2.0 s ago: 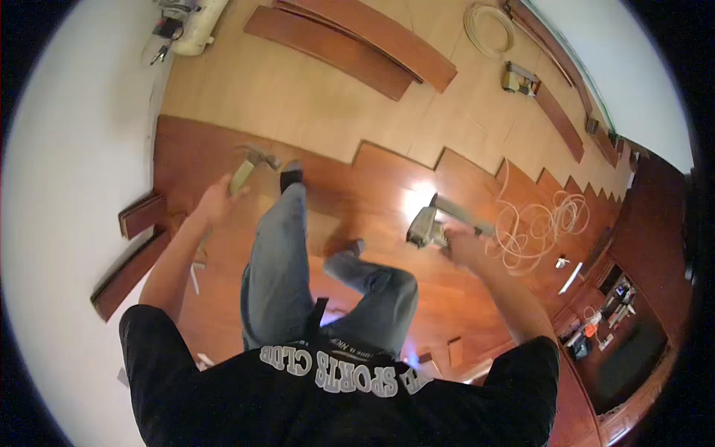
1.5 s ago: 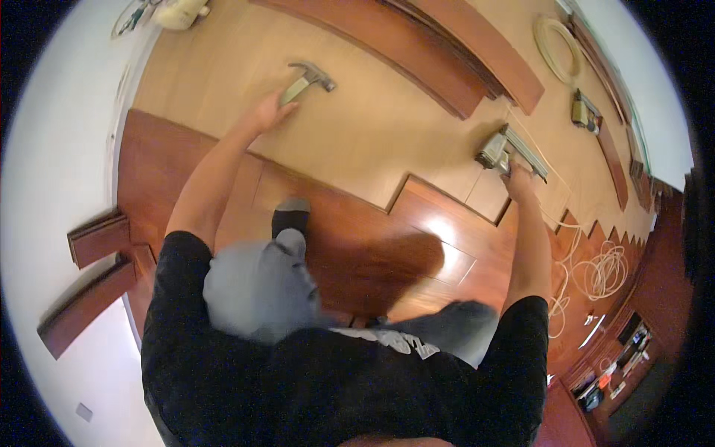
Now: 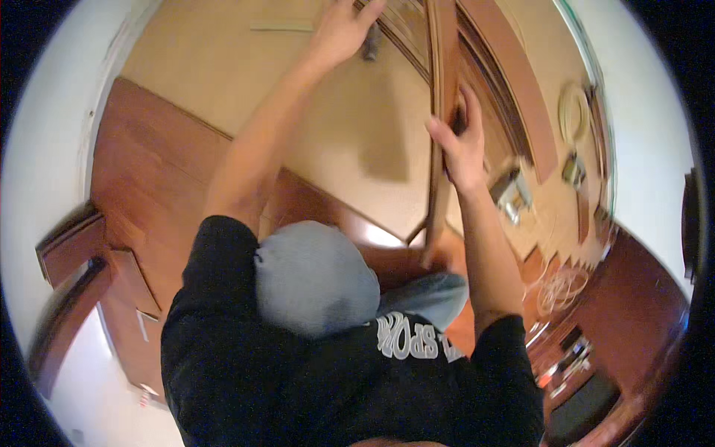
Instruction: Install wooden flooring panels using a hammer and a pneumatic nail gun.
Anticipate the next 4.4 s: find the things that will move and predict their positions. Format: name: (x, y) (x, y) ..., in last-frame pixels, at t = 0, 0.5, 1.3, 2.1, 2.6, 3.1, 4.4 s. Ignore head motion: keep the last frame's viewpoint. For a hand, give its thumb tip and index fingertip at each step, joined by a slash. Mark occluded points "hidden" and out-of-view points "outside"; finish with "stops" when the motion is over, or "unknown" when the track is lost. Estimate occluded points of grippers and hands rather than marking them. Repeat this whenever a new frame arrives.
claw hammer with yellow-green handle: (304, 29) (304, 29) (304, 29) (325, 24) (371, 56) (376, 90) (437, 168)
red-brown floor plank: (442, 112) (390, 154) (337, 167) (328, 156) stops
left hand: (380, 4)/outside (329, 96)/(314, 81) (242, 76)/(229, 58) (268, 139)/(240, 116) (269, 144)/(238, 120) (276, 144)/(244, 116) (256, 146)/(231, 117)
right hand: (427, 121)/(459, 86) (335, 251)/(357, 220) (387, 192)/(402, 175) (352, 21)/(362, 21) (357, 26)/(367, 16) (378, 96)/(381, 71) (449, 179)/(445, 154)

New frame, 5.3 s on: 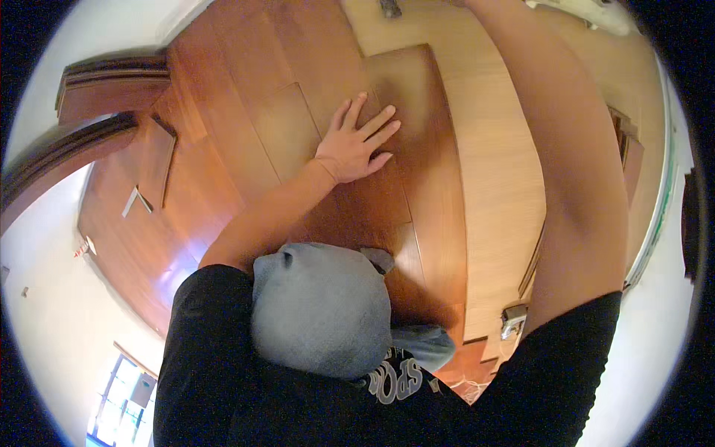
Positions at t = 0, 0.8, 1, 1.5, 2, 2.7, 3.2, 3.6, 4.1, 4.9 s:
claw hammer with yellow-green handle: (391, 8) (505, 61) (494, 80) stops
silver pneumatic nail gun: (514, 320) (514, 320) (514, 320) (514, 320) (516, 314) (524, 279) (518, 106) (519, 105) (522, 207) (496, 284)
left hand: (387, 153)/(396, 122) (391, 146)/(409, 120) (361, 136)/(376, 111) (370, 124)/(384, 98) (311, 162)/(319, 142) (439, 41)/(429, 36) (443, 57)/(435, 56) (441, 55)/(433, 52) (432, 49)/(423, 47) (453, 142)/(443, 130)
right hand: outside (509, 98)/(516, 86) (453, 198)/(461, 184) (458, 288)/(458, 281) (504, 311)/(521, 306) (496, 303)/(483, 268) (480, 146)/(476, 125) (469, 126)/(459, 117) (475, 219)/(471, 205) (462, 282)/(464, 269)

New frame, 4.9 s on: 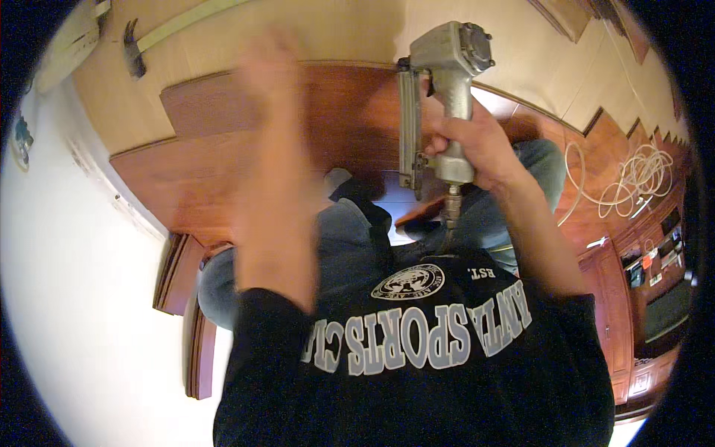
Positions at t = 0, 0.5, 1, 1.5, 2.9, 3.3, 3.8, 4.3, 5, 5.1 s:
silver pneumatic nail gun: (442, 95) (488, 108) (532, 121) (581, 167) (523, 224) stops
red-brown floor plank: hidden hidden hidden hidden hidden hidden hidden hidden (676, 233) (676, 248)
left hand: (280, 36)/(267, 42) (336, 33)/(331, 31) (328, 33)/(320, 32) (317, 20)/(302, 18) outside outside outside unknown
right hand: (432, 121)/(429, 98) (479, 138)/(471, 115) (525, 147)/(517, 125) (571, 168)/(566, 150) (511, 218)/(527, 220) (584, 189)/(598, 183) unknown

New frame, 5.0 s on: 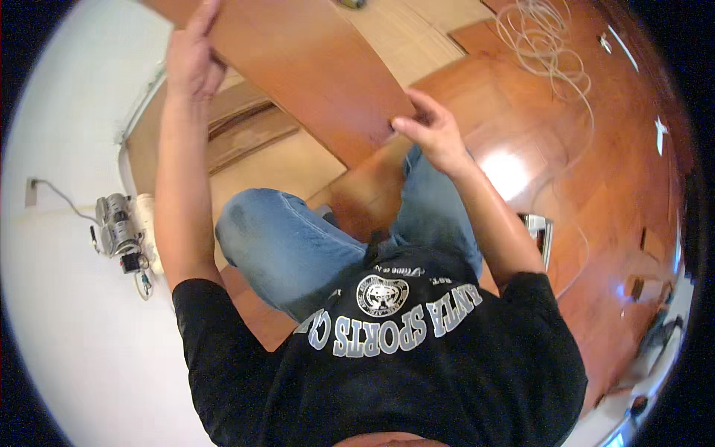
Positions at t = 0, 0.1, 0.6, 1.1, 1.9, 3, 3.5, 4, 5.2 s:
claw hammer with yellow-green handle: (202, 255) (202, 255) (202, 255) (202, 255) (202, 255) (202, 255) (192, 260) (243, 194) (332, 129)
red-brown floor plank: (302, 61) (304, 56) (340, 7) (330, 51) (344, 169) (338, 181) stops
floor plank with tan underside: (246, 140) (246, 140) (246, 140) (246, 140) (246, 140) (215, 147) (241, 106) (241, 106) hidden
floor plank with tan underside: (235, 103) (235, 103) (235, 103) (235, 103) (235, 103) (224, 97) (222, 78) (222, 78) hidden
left hand: outside outside (309, 9)/(324, 16) outside/(302, 13) (302, 165)/(294, 178) (235, 146)/(249, 152) (220, 216)/(226, 218) (252, 186)/(243, 191) (306, 234)/(282, 221)
right hand: (395, 120)/(393, 94) (391, 132)/(388, 105) (378, 182)/(376, 175) (367, 171)/(368, 165) (444, 169)/(444, 155) (295, 57)/(300, 57) (307, 125)/(300, 107) (234, 178)/(239, 171) (361, 94)/(353, 92)

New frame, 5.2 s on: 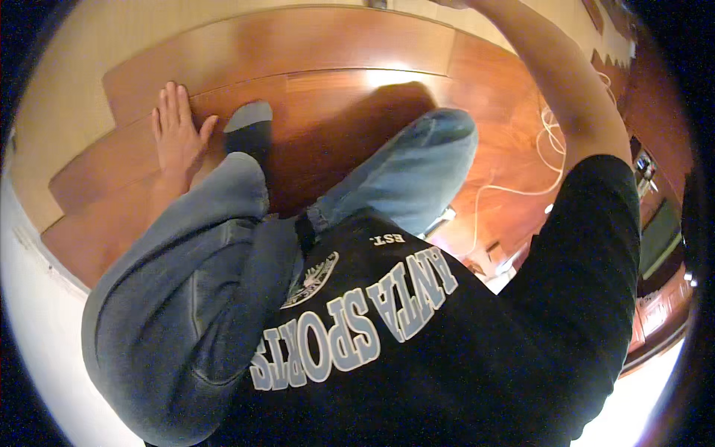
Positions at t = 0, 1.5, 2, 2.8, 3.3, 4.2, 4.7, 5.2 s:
claw hammer with yellow-green handle: (382, 3) hidden hidden outside outside (57, 141) (67, 145) (82, 133)
left hand: (211, 113)/(179, 84) (208, 116)/(177, 86) (214, 118)/(182, 88) (207, 118)/(178, 89) (205, 125)/(176, 94) (75, 156)/(75, 146) (72, 151)/(63, 152) (85, 146)/(77, 142)
right hand: outside outside outside outside outside (325, 41)/(353, 5) (374, 46)/(427, 31) (386, 50)/(432, 29)

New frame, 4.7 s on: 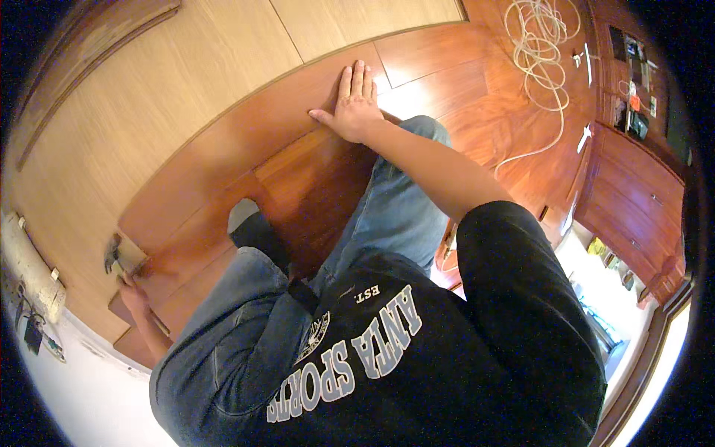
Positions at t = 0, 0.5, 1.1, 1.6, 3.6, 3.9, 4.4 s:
claw hammer with yellow-green handle: (120, 268) (128, 259) (97, 230) (218, 48) (167, 119) (124, 118) (124, 118)
silver pneumatic nail gun: (451, 240) (451, 240) (451, 240) (451, 240) (279, 103) (144, 197) (137, 198)
left hand: (126, 272)/(118, 273) (135, 267)/(128, 265) (104, 238)/(94, 240) (217, 72)/(209, 57) (171, 122)/(159, 108) (118, 199)/(115, 198) (135, 206)/(129, 200)
right hand: (313, 110)/(351, 67) (325, 107)/(354, 62) (392, 44)/(382, 37) (313, 142)/(336, 94) (300, 138)/(318, 116) (144, 230)/(155, 193) (127, 229)/(140, 203)

